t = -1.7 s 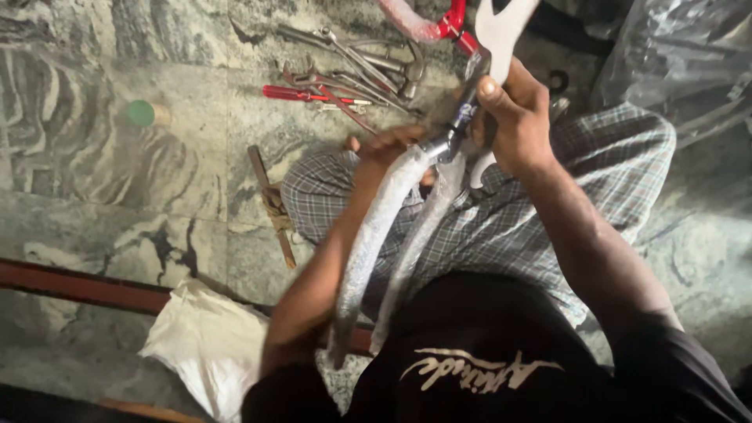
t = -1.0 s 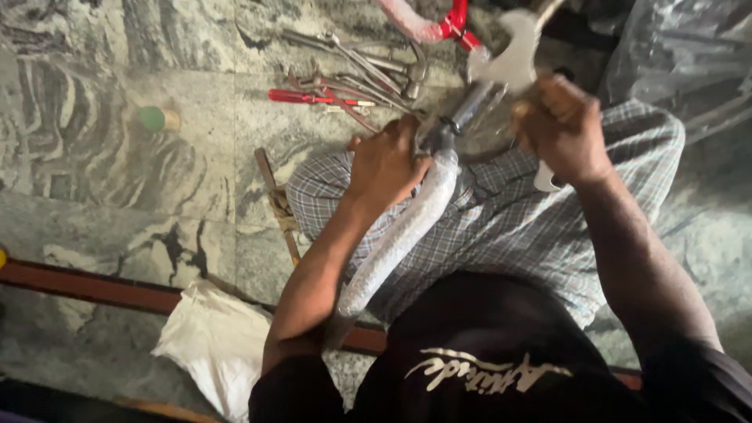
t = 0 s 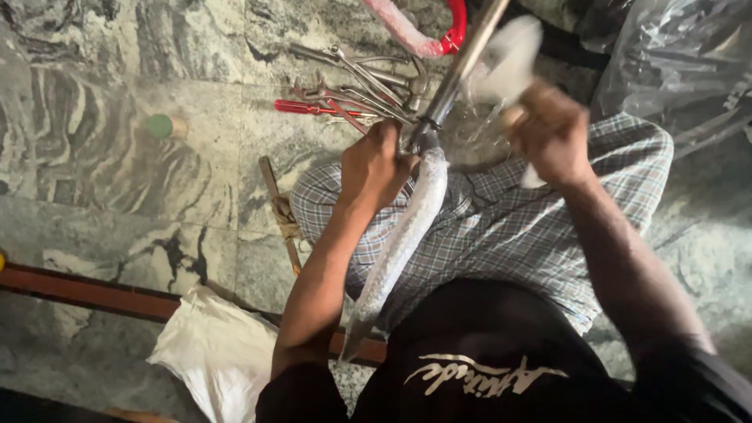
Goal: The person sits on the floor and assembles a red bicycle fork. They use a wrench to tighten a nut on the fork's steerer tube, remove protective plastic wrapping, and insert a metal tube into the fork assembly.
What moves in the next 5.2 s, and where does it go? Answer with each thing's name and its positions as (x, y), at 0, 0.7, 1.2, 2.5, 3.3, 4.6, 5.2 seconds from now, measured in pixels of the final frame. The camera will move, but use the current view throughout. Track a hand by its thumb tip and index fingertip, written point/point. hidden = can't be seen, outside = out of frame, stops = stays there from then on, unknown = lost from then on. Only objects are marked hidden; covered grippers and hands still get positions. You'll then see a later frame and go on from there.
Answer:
bubble-wrapped dark bicycle fork: (428, 162) (424, 156) (419, 180) (433, 186) (440, 192) (265, 155) (234, 137)
large flat double-ended wrench: (521, 106) (521, 101) (515, 115) (536, 120) (503, 154) (464, 143) (457, 136)
left hand: (414, 160)/(398, 133) (409, 179)/(401, 151) (398, 202)/(398, 178) (447, 214)/(424, 211) (456, 216)/(431, 215) (265, 160)/(245, 128) (232, 138)/(218, 114)
right hand: (503, 125)/(498, 111) (509, 114)/(510, 103) (499, 130)/(502, 126) (519, 123)/(520, 137) (491, 158)/(491, 143) (471, 134)/(472, 134) (464, 136)/(461, 135)

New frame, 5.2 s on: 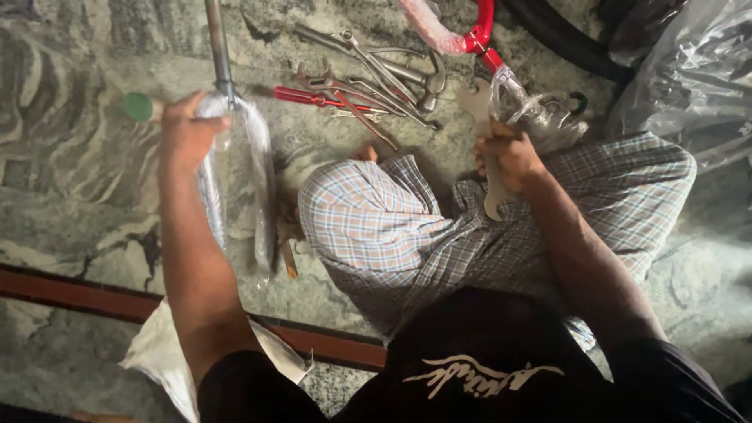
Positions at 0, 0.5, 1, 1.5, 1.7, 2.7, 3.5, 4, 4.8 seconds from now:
bubble-wrapped dark bicycle fork: (230, 123) (242, 127) (257, 139) stops
large flat double-ended wrench: (488, 147) (482, 130) (510, 162) stops
red bicycle fork: (477, 41) (477, 41) (477, 41) (477, 41) (444, 50) (374, 29) (355, 26) (365, 28) (358, 33)
clear plastic wrapping: (526, 108) (526, 108) (526, 108) (531, 102) (506, 120) (481, 112) (500, 108) (508, 105) (526, 90)
left hand: (225, 123)/(208, 94) (230, 129)/(218, 106) (412, 72)/(403, 51) (477, 68)/(478, 73) (464, 41)/(469, 45) (412, 22)/(401, 14) (388, 18)/(383, 10) (404, 29)/(390, 1) (397, 24)/(385, 3)
right hand: (481, 142)/(478, 140) (474, 135)/(470, 127) (523, 127)/(529, 85) (529, 114)/(530, 83) (501, 132)/(501, 111) (502, 127)/(502, 45) (514, 141)/(502, 130) (531, 91)/(527, 100) (560, 91)/(553, 90)

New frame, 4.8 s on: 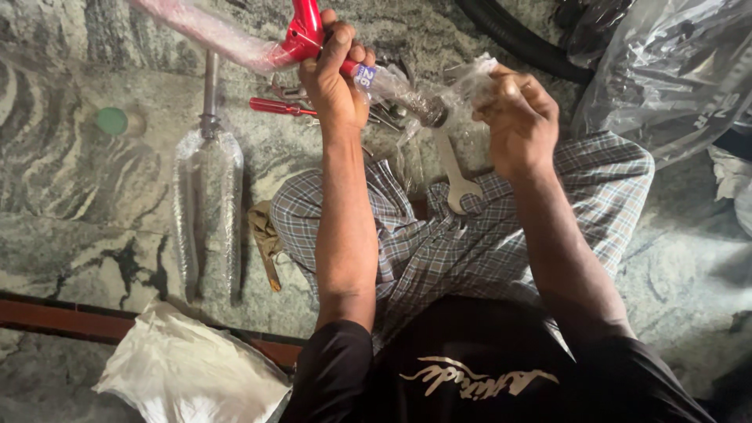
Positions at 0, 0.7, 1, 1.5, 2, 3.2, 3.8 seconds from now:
red bicycle fork: (305, 42) (311, 39) (310, 42) (312, 47) (323, 53) (361, 59) (364, 67)
clear plastic wrapping: (458, 94) (470, 77) (412, 140) (423, 122) (415, 140) (410, 157) (490, 149)
left hand: (342, 33)/(330, 12) (346, 31)/(337, 14) (344, 30)/(336, 16) (343, 34)/(338, 27) (344, 39)/(348, 35) (383, 52)/(385, 50) (395, 63)/(394, 66)
right hand: (505, 92)/(497, 92) (499, 91)/(497, 85) (436, 183)/(426, 186) (455, 94)/(452, 78) (423, 191)/(432, 191) (422, 150)/(422, 150) (529, 131)/(518, 116)

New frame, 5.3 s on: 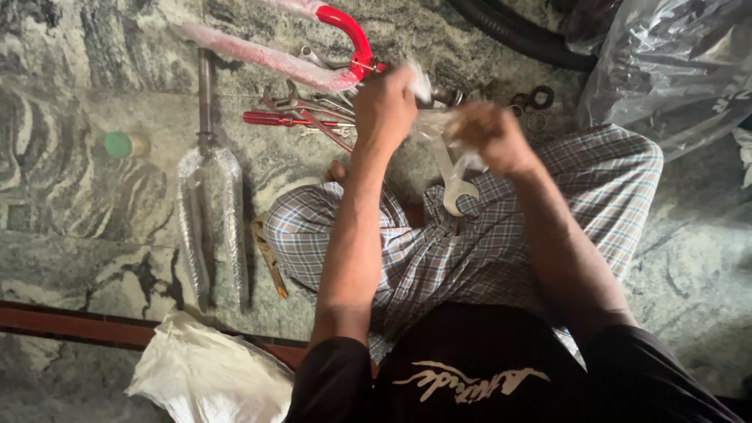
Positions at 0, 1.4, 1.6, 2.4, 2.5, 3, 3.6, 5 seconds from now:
red bicycle fork: (361, 66) (365, 64) (362, 64) (356, 51) (355, 52) (350, 45) (343, 33) (338, 74)
clear plastic wrapping: (437, 118) hidden (684, 281) (667, 259) stops
left hand: (413, 88)/(421, 79) (436, 91)/(431, 95) (429, 94)/(423, 97) (435, 68)/(439, 80) (437, 69)/(438, 78) (436, 62)/(437, 73) (432, 55)/(431, 70) (385, 60)/(390, 72)

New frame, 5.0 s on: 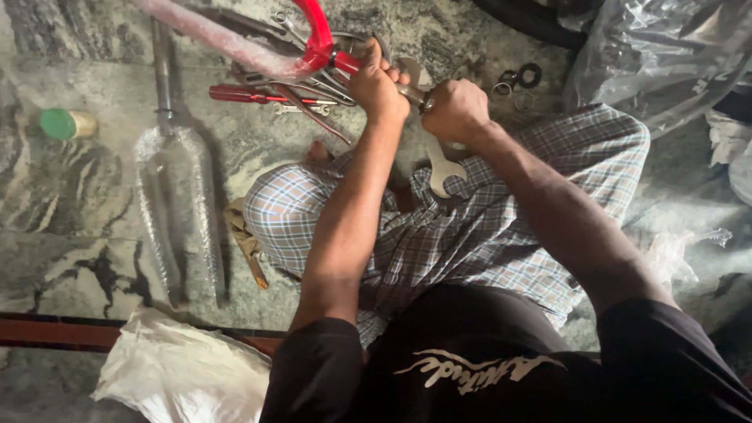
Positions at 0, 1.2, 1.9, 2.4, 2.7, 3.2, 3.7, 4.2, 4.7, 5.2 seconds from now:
large flat double-ended wrench: (430, 141) (443, 135) (434, 123) (450, 109) (468, 53) (473, 74) (476, 75) (473, 64) (486, 57) (498, 67)
red bicycle fork: (318, 54) outside outside (269, 3) (264, 17) (274, 19) (341, 33) (352, 30) (364, 63) (377, 39)
left hand: (370, 41)/(375, 54) outside outside/(349, 2) outside/(348, 4) (323, 6)/(341, 16) (333, 8)/(357, 15) (396, 45)/(373, 57) (342, 64)/(326, 43) (350, 86)/(341, 77) (367, 62)/(360, 44)
right hand: (434, 115)/(436, 109) (446, 134)/(432, 143) (431, 121)/(424, 131) (433, 114)/(443, 111) (449, 76)/(456, 53) (466, 86)/(449, 73) (456, 75)/(450, 77) (462, 60)/(458, 64) (479, 35)/(465, 52) (489, 52)/(482, 63)

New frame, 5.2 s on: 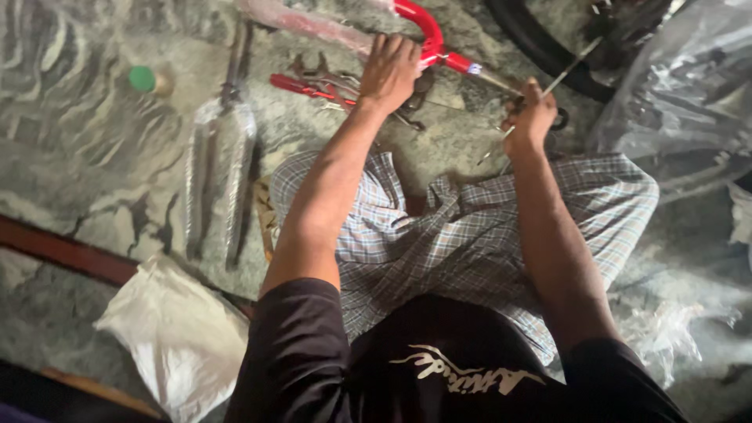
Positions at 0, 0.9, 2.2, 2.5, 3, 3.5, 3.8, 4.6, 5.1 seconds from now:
bubble-wrapped dark bicycle fork: (227, 115) (222, 116) (145, 138) stops
large flat double-ended wrench: (541, 96) (543, 88) (536, 84) (471, 106) (506, 102) (515, 138) (529, 144) (511, 150) (551, 132)
red bicycle fork: (432, 52) (442, 46) (420, 66) (364, 116) (385, 125) (389, 115) (397, 113) (388, 115) (390, 110)
left hand: (420, 70)/(417, 52) (256, 149)/(234, 143) (340, 76)/(338, 73) (307, 147)/(300, 142) (326, 163)/(322, 155) (372, 95)/(358, 79) (378, 94)/(366, 83) (356, 80)/(349, 87) (358, 76)/(349, 85)
right hand: (534, 81)/(526, 90) (538, 67)/(528, 76) (508, 70)/(510, 71) (446, 110)/(457, 105) (484, 106)/(497, 114) (510, 160)/(508, 132) (533, 164)/(530, 146) (491, 190)/(513, 159) (545, 152)/(540, 118)

